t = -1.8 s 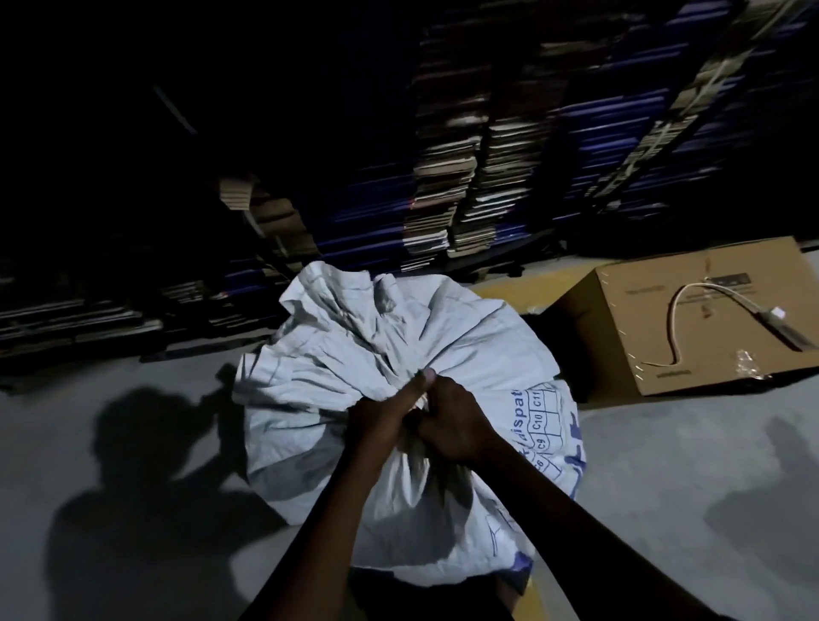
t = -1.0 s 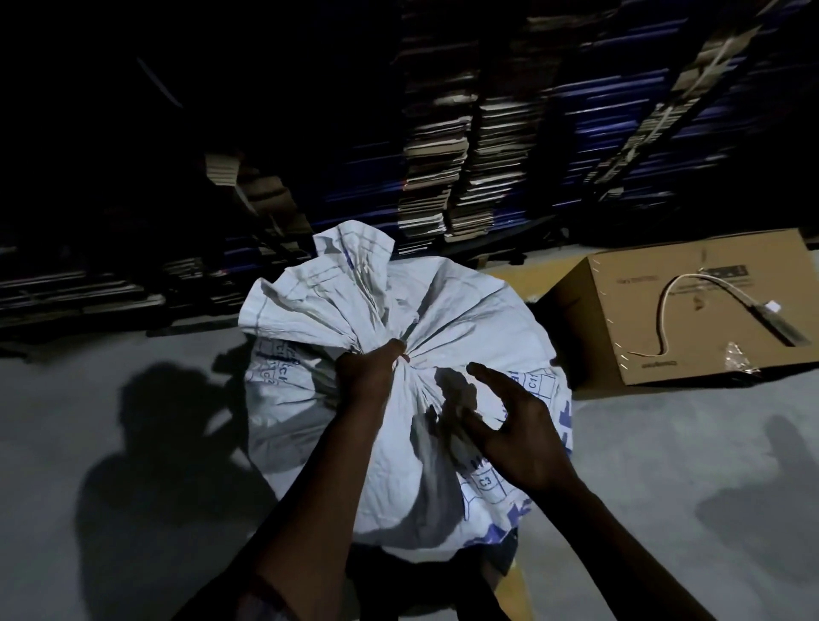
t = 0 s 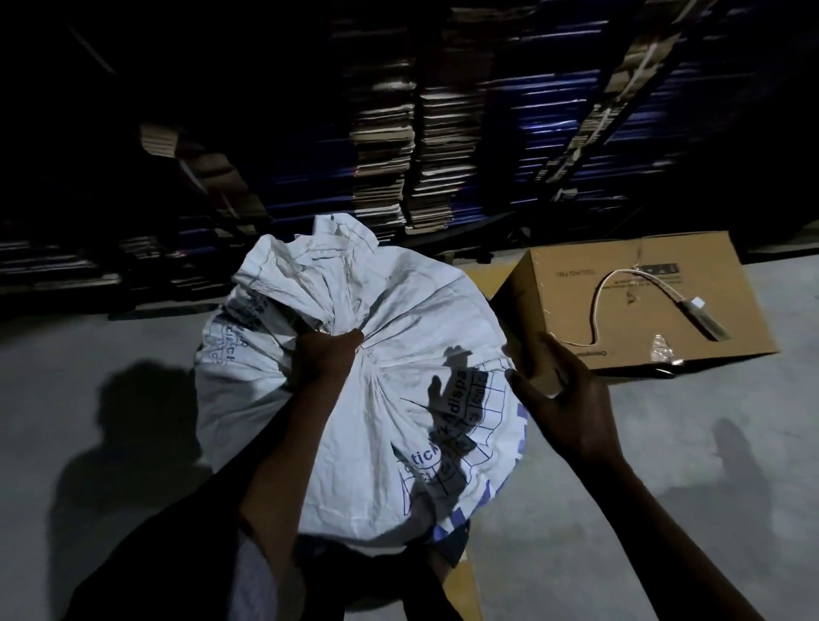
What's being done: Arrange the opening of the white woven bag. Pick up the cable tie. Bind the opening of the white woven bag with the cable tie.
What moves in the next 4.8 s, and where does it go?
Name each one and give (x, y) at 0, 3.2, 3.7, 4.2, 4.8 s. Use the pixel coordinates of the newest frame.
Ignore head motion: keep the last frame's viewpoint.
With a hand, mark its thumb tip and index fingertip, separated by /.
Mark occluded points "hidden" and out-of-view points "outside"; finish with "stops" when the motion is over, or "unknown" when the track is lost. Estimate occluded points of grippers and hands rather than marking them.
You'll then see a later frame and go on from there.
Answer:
white woven bag: (361, 382) (326, 385) (322, 374) (324, 375) (332, 377)
white cable tie with tag: (632, 271) hidden (361, 344) (334, 349) (327, 356)
left hand: (364, 331)/(329, 342) (320, 337)/(300, 371) (327, 327)/(308, 330) (308, 353)/(304, 348) (250, 408)/(276, 394)

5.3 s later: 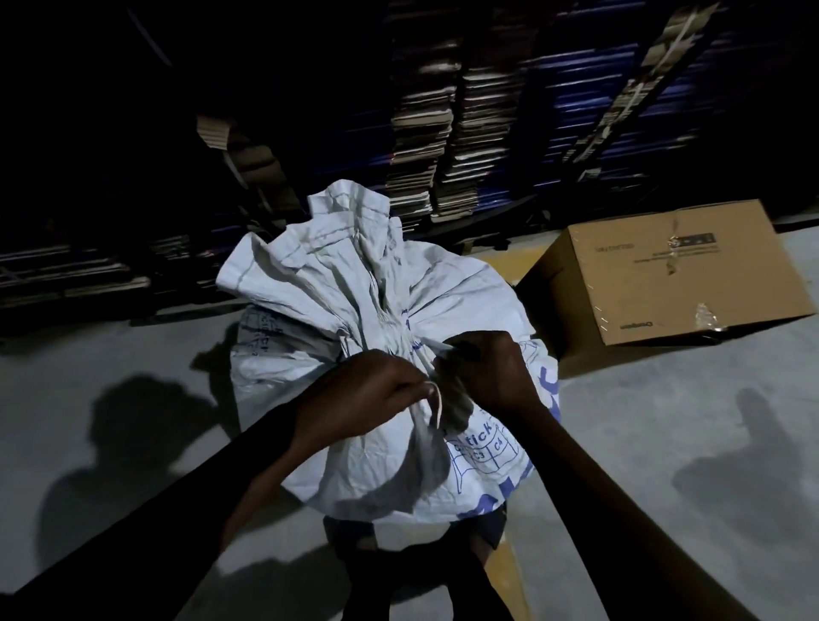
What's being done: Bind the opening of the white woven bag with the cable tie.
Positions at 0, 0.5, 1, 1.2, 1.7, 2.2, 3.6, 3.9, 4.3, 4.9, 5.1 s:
white cable tie with tag: (425, 346) (452, 356) (453, 347) (448, 343) (444, 342) (442, 348) (436, 360) (440, 359) (440, 360) (433, 359) (425, 354)
left hand: (431, 382)/(421, 394) (464, 367)/(467, 370) (440, 356)/(412, 381) (432, 351)/(418, 374) (427, 349)/(419, 372) (433, 350)/(411, 375) (405, 360)/(406, 373) (408, 367)/(410, 372) (415, 368)/(416, 373) (419, 360)/(423, 371) (431, 359)/(415, 395)
right hand: (447, 357)/(455, 366) (463, 362)/(455, 367) (478, 353)/(474, 361) (478, 349)/(474, 354) (479, 348)/(475, 355) (472, 363)/(462, 366) (469, 379)/(459, 379) (480, 377)/(469, 376) (458, 379)/(466, 392) (442, 380)/(440, 389) (434, 385)/(433, 393)

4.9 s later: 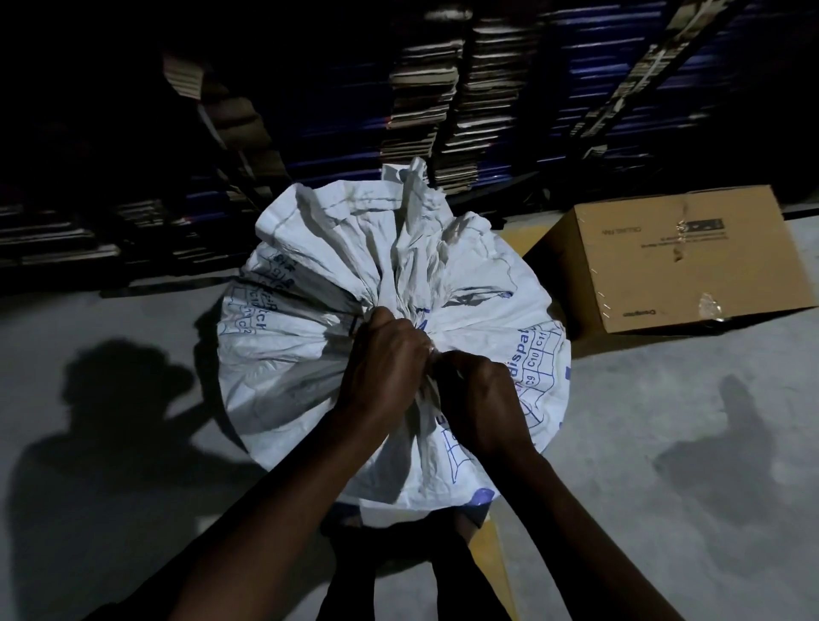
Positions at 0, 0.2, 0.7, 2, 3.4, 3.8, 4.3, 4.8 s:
white woven bag: (393, 346) (390, 342) (389, 346) (368, 349) (363, 343) (360, 345) stops
white cable tie with tag: (430, 346) (422, 340) (422, 354) (389, 353) (379, 350) (375, 349) stops
left hand: (415, 346)/(419, 358) (429, 346)/(410, 384) (425, 367)/(403, 390) (377, 352)/(381, 369) (368, 354)/(376, 367) (372, 351)/(376, 369) (366, 350)/(374, 354) (367, 344)/(370, 351)
right hand: (440, 368)/(436, 378) (431, 375)/(429, 381) (452, 352)/(466, 372) (422, 369)/(414, 350) (396, 353)/(422, 366) (401, 355)/(403, 363) (397, 350)/(397, 354) (391, 343)/(418, 386)

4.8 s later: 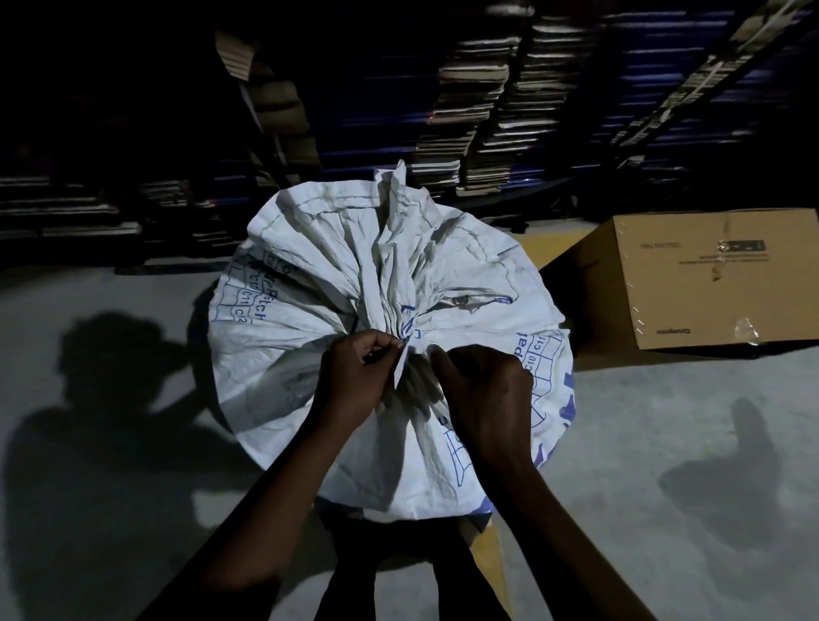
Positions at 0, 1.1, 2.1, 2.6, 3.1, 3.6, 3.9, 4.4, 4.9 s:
white woven bag: (390, 348) (382, 349) (378, 344) (389, 361) (384, 400) (244, 544) (79, 615) outside outside
white cable tie with tag: (406, 350) (394, 344) (379, 331) (410, 322) (427, 337) (285, 407) (106, 466) outside outside
left hand: (399, 345)/(402, 352) (380, 345)/(382, 348) (400, 326)/(377, 331) (438, 378)/(395, 299) (474, 391)/(396, 289) (335, 503)/(226, 355) (145, 560)/(37, 413) outside outside
right hand: (430, 347)/(453, 393) (403, 342)/(441, 368) (405, 311)/(409, 320) (418, 291)/(425, 332) (439, 232)/(441, 267) (273, 278)/(317, 319) (89, 326)/(142, 370) outside outside

